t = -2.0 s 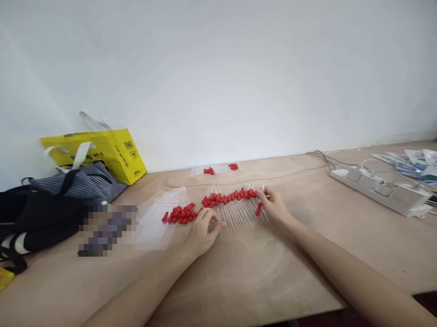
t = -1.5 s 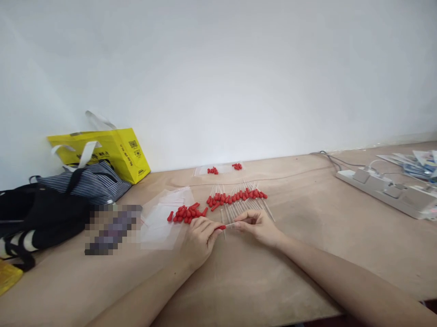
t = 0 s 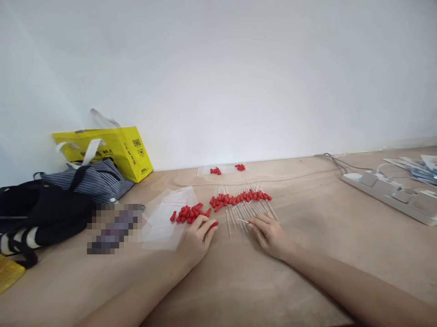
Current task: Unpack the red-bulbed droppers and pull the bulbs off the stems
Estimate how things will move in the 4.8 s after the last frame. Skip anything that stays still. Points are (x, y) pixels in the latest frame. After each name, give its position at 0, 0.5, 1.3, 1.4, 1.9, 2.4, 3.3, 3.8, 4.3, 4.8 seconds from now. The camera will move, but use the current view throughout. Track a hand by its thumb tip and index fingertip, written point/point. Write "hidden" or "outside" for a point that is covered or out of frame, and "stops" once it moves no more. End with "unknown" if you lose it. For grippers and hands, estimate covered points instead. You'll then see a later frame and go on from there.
red rubber bulb: (214, 225) (221, 229) (214, 212) (214, 212) hidden hidden hidden hidden hidden hidden
red rubber bulb: hidden hidden hidden hidden (265, 194) (261, 195) (248, 211) (237, 225) (235, 231) (261, 197)
clear glass dropper stem: hidden hidden hidden hidden hidden hidden (229, 205) (225, 224) (225, 231) (214, 216)
left hand: (214, 226)/(217, 222) (233, 223)/(233, 219) (228, 209)/(225, 217) (225, 210)/(222, 217) (219, 210)/(218, 213) (217, 212)/(218, 215) (224, 218)/(221, 206) (222, 226)/(229, 223) (221, 229)/(225, 234) (211, 219)/(215, 220)
right hand: (253, 226)/(246, 225) (248, 225)/(238, 217) (239, 223)/(237, 222) (246, 213)/(244, 214) (258, 194)/(262, 193) (260, 194)/(258, 194) (252, 214)/(247, 210) (240, 227)/(234, 224) (238, 231)/(239, 234) (261, 201)/(258, 203)

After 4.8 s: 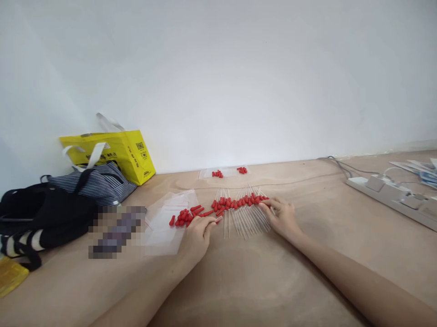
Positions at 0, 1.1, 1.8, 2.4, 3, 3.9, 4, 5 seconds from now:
red rubber bulb: (263, 202) (272, 200) (272, 204) (272, 204) hidden hidden hidden hidden
red rubber bulb: hidden hidden (277, 192) (244, 226) (241, 240) (274, 204) (277, 205) (275, 210)
clear glass dropper stem: hidden hidden (268, 184) (231, 224) (230, 238) (217, 218) (219, 218) hidden
left hand: (212, 224)/(217, 225) (218, 214)/(217, 216) (214, 214)/(212, 210) (228, 223)/(234, 217) (225, 235)/(230, 238) (218, 217)/(219, 220) stops
right hand: (263, 206)/(261, 207) (268, 198)/(268, 200) (278, 192)/(275, 195) (246, 226)/(242, 226) (240, 240)/(242, 242) (272, 203)/(277, 209) (274, 201)/(277, 208) (264, 192)/(269, 197)

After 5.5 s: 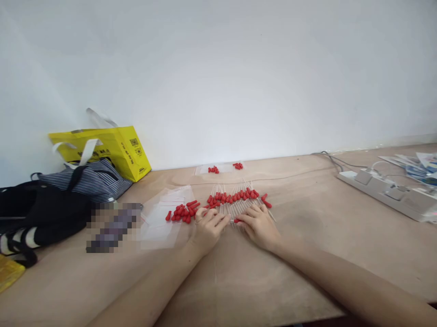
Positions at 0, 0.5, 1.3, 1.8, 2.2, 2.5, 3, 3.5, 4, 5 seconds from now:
red rubber bulb: (238, 221) (234, 226) (271, 200) (270, 203) hidden hidden hidden hidden hidden hidden
clear glass dropper stem: (228, 221) (225, 226) (206, 224) (210, 217) hidden hidden hidden hidden hidden hidden
red rubber bulb: hidden hidden hidden hidden (250, 192) (250, 192) (251, 188) (239, 228) (236, 230) (271, 201)
clear glass dropper stem: hidden hidden hidden hidden hidden hidden (245, 180) (229, 227) (228, 229) (206, 218)
left hand: (227, 220)/(231, 218) (224, 224)/(224, 228) (209, 212)/(209, 210) (213, 210)/(211, 212) (215, 224)/(217, 216) (215, 224)/(218, 217) (214, 224)/(218, 214) (224, 227)/(231, 224) (222, 228)/(228, 230) (208, 216)/(207, 217)
right hand: (239, 221)/(236, 220) (238, 226)/(239, 228) (270, 199)/(273, 207) (270, 196)/(272, 206) (249, 190)/(257, 193) (249, 190)/(255, 192) (250, 190)/(252, 194) (236, 227)/(237, 227) (236, 230)/(237, 229) (269, 196)/(273, 204)

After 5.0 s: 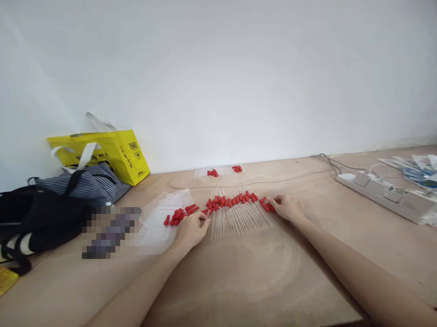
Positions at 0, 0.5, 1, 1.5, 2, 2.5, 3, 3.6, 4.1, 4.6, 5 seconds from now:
red rubber bulb: hidden hidden (253, 197) (248, 218) (239, 228) (256, 211) (271, 205) (268, 207) hidden hidden hidden
clear glass dropper stem: hidden hidden hidden (234, 218) (229, 228) (214, 220) (206, 224) (208, 221) hidden hidden hidden
red rubber bulb: hidden hidden hidden hidden hidden hidden hidden hidden (255, 198) (257, 193) (238, 218)
clear glass dropper stem: hidden hidden hidden hidden hidden hidden hidden hidden hidden (250, 185) (228, 218)
left hand: (208, 220)/(206, 221) (205, 216)/(205, 216) (210, 217)/(207, 212) (219, 221)/(222, 211) (225, 226)/(230, 229) (211, 221)/(215, 223) (203, 219)/(203, 222) (208, 219)/(205, 224) (207, 216)/(205, 222) (205, 217)/(205, 219) (226, 220)/(231, 213)
right hand: (269, 199)/(273, 207) (266, 197)/(267, 201) (252, 195)/(258, 197) (248, 215)/(251, 218) (243, 227)/(241, 227) (258, 212)/(255, 212) (270, 199)/(275, 206) (267, 200)/(272, 211) (259, 195)/(262, 199) (255, 193)/(259, 199) (241, 218)/(241, 219)

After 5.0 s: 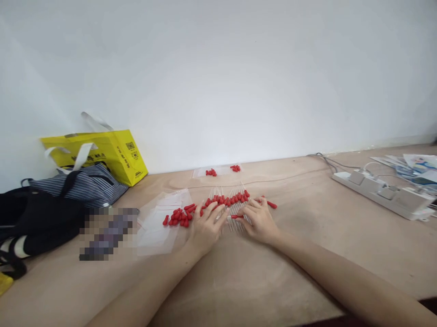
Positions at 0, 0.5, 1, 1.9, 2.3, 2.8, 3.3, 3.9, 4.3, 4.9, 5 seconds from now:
red rubber bulb: (237, 217) (233, 223) (239, 219) (265, 203) (264, 202) hidden hidden hidden hidden hidden hidden
clear glass dropper stem: (227, 217) (224, 223) (222, 222) (197, 230) (207, 221) hidden hidden hidden hidden hidden hidden
red rubber bulb: hidden hidden hidden hidden hidden (246, 196) (242, 213) (235, 223) (234, 225) (256, 192) (263, 193)
clear glass dropper stem: hidden hidden hidden hidden hidden hidden (228, 212) (226, 225) (225, 225) (209, 208) (204, 209)
left hand: (225, 219)/(230, 212) (223, 222)/(227, 225) (217, 222)/(223, 225) (202, 224)/(200, 227) (213, 216)/(210, 217) (210, 215)/(212, 216) (221, 219)/(221, 204) (222, 223)/(227, 226) (222, 223)/(227, 226) (204, 210)/(207, 212) (203, 210)/(206, 214)
right hand: (239, 217)/(240, 218) (234, 223)/(233, 223) (243, 220)/(241, 224) (263, 200)/(267, 205) (264, 196)/(266, 200) (247, 195)/(249, 195) (241, 213)/(240, 213) (239, 223)/(239, 225) (240, 225)/(239, 227) (260, 197)/(258, 198) (264, 194)/(263, 194)

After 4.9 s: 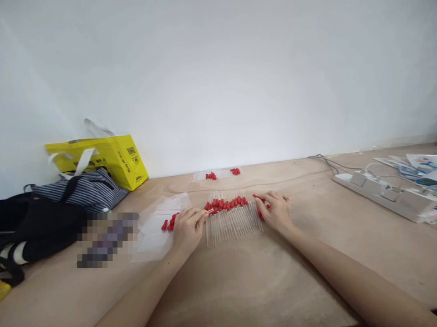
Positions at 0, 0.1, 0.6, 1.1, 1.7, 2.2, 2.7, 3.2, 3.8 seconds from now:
red rubber bulb: (256, 196) (263, 197) (264, 202) (263, 202) hidden hidden hidden hidden hidden
red rubber bulb: hidden hidden hidden hidden (243, 199) (250, 219) (237, 233) (238, 238) (267, 198)
clear glass dropper stem: hidden hidden hidden hidden hidden (233, 217) (228, 234) (229, 237) (219, 211)
left hand: (203, 215)/(207, 217) (202, 215)/(205, 219) (204, 218)/(204, 216) (210, 218)/(207, 219) (209, 219)/(208, 220) (216, 220)/(217, 214) (222, 231)/(228, 233) (223, 232)/(229, 235) (217, 212)/(222, 212)
right hand: (260, 201)/(258, 202) (264, 198)/(263, 197) (266, 198)/(269, 207) (264, 197)/(267, 204) (245, 199)/(246, 201) (246, 218)/(247, 220) (235, 233)/(239, 234) (238, 238)/(244, 240) (265, 196)/(266, 200)

